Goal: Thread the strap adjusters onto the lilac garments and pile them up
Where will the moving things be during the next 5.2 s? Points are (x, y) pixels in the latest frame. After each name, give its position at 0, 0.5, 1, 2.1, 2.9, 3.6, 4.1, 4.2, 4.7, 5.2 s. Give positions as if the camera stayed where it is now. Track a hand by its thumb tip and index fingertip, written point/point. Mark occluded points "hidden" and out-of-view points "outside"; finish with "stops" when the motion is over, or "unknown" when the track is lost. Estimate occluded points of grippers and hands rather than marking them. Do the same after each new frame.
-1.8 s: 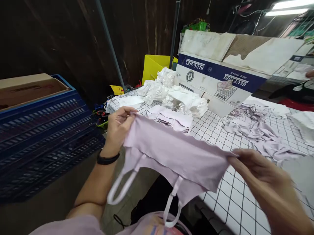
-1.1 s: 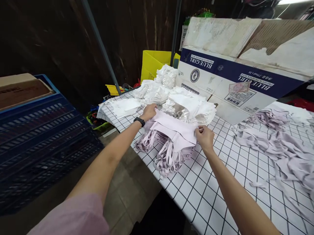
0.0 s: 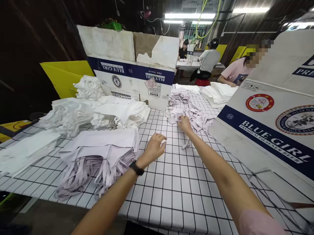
lilac strappy garment: (179, 116) (177, 117) (182, 157) (197, 217) (204, 199) (204, 199) (215, 234) outside outside outside
left hand: (165, 142)/(168, 140) (175, 126)/(175, 127) (187, 138)/(173, 140) (198, 154)/(189, 155) (195, 156)/(189, 158) (192, 168)/(188, 165) (223, 182)/(224, 162) (237, 190)/(242, 174) (241, 197)/(227, 181) (242, 204)/(218, 179)
right hand: (180, 122)/(179, 119) (180, 124)/(179, 124) (199, 123)/(198, 122) (212, 171)/(205, 171) (220, 166)/(215, 147) (217, 159)/(206, 153) (215, 181)/(219, 180) (216, 189)/(215, 185) (234, 183)/(221, 169) (245, 193)/(232, 182)

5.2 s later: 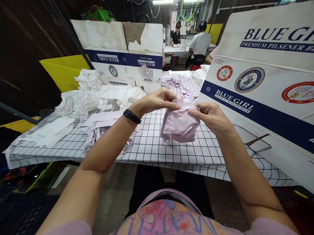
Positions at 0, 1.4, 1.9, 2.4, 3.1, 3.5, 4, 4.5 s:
lilac strappy garment: (180, 122) (188, 96) (215, 94) (194, 151) (174, 136) stops
left hand: (184, 112)/(178, 109) (144, 77)/(147, 75) (124, 59)/(124, 39) (134, 117)/(135, 108) (161, 131)/(161, 124) (159, 131)/(160, 124) stops
right hand: (189, 111)/(189, 114) (240, 93)/(237, 91) unknown

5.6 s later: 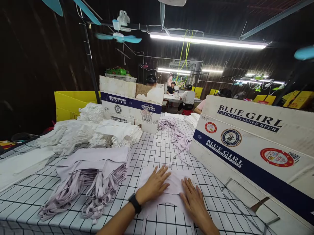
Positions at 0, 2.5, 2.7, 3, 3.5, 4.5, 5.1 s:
left hand: (169, 184)/(172, 173) (195, 200)/(197, 186) (195, 200)/(197, 186) (195, 200)/(197, 186) (196, 202)/(197, 186) (196, 201)/(197, 186) (195, 197)/(195, 184)

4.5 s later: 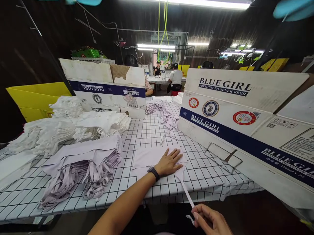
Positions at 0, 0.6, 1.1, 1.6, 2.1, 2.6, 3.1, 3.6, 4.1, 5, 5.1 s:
left hand: (183, 165)/(184, 154) (182, 162)/(183, 153) (179, 161)/(181, 152) (178, 161)/(181, 152) (179, 161)/(181, 152) (181, 159)/(183, 153) (180, 167)/(181, 165) (170, 164)/(173, 160) (170, 159)/(172, 159) (172, 159)/(170, 163) (172, 159)/(170, 163)
right hand: (193, 208)/(193, 217) outside outside outside outside (213, 209)/(202, 201) (197, 171)/(196, 171) (184, 164)/(184, 166) (174, 161)/(175, 167) (171, 159)/(172, 165) (171, 159)/(172, 166)

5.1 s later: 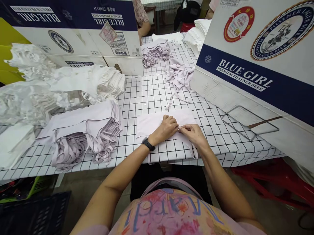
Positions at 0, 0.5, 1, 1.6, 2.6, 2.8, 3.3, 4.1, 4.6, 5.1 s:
lilac strappy garment: (166, 127) (166, 127) (165, 127) (165, 127) (167, 126) (167, 127) (166, 127) (167, 129) (167, 131) (166, 134)
left hand: (179, 126)/(177, 130) (178, 126)/(177, 130) (178, 126)/(177, 131) (177, 126)/(176, 131) (176, 131)/(178, 129) (166, 132)/(169, 129) (171, 135)/(175, 132) (171, 138)/(183, 134) (150, 145)/(152, 139) (152, 149)/(152, 140)
right hand: (178, 128)/(179, 134) (179, 126)/(179, 131) (178, 128)/(180, 133) (181, 127)/(181, 132) (187, 142)/(188, 141) (192, 149)/(191, 151) (194, 153)/(197, 153) (192, 171)/(191, 168) (150, 170)/(151, 169) (164, 200)/(167, 206)

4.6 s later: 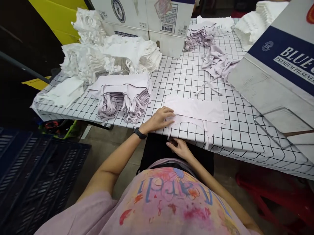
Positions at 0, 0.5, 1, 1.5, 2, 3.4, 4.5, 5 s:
left hand: (173, 121)/(177, 116) (174, 125)/(176, 117) (173, 123)/(176, 117) (173, 122)/(176, 117) (173, 122)/(175, 117) (183, 111)/(181, 113) stops
right hand: (167, 142)/(167, 143) (179, 163)/(179, 170) (195, 174)/(191, 171) (203, 182)/(197, 181) (184, 168)/(184, 168) (182, 109)/(182, 115) stops

